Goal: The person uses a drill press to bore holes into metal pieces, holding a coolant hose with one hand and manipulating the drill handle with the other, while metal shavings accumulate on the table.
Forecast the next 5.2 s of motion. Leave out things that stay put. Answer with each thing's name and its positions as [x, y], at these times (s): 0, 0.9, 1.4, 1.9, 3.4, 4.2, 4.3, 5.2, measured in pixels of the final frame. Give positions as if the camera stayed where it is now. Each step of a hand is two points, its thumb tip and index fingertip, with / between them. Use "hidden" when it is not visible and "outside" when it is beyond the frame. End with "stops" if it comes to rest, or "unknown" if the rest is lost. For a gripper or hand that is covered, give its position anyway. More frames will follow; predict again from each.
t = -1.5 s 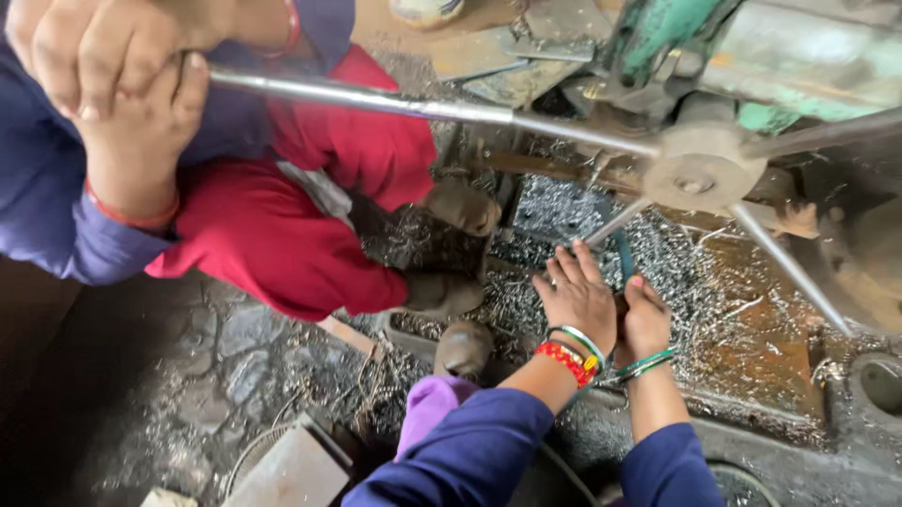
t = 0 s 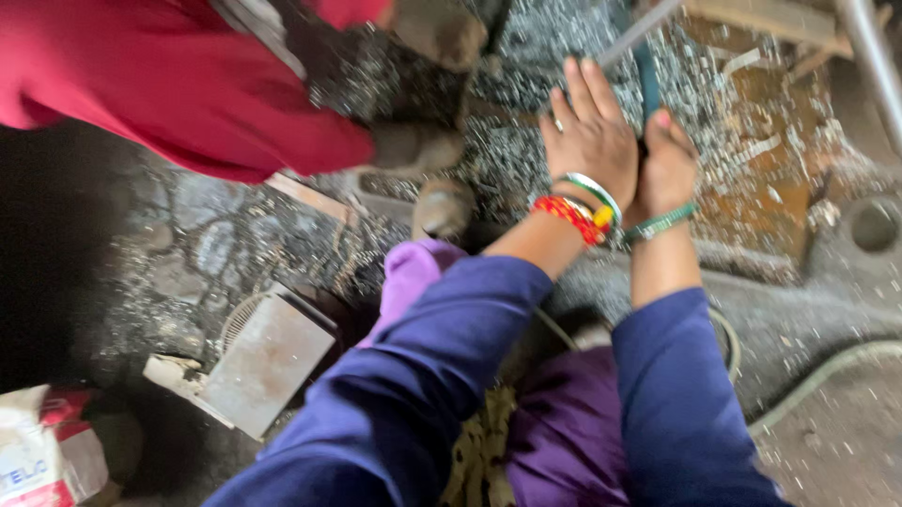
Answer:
blue coolant hose: [650, 87] [660, 99] [660, 106] [662, 84] [670, 90] [671, 105] stops
spoked metal drill press handle: [637, 31] [617, 49] [606, 64] [634, 31] [631, 52] [616, 60] [610, 57] [608, 54]
left hand: [610, 124]/[576, 64] [611, 138]/[585, 61] [611, 141]/[586, 65] [612, 130]/[582, 57] [623, 136]/[592, 66] [596, 120]/[575, 54] [587, 106]/[579, 70] [583, 84]/[575, 94]
right hand: [657, 121]/[637, 121] [670, 107]/[650, 95] [670, 114]/[651, 100] [664, 104]/[660, 127] [679, 107]/[666, 125] [683, 117]/[670, 96] [684, 115]/[674, 95] [680, 115]/[665, 97]

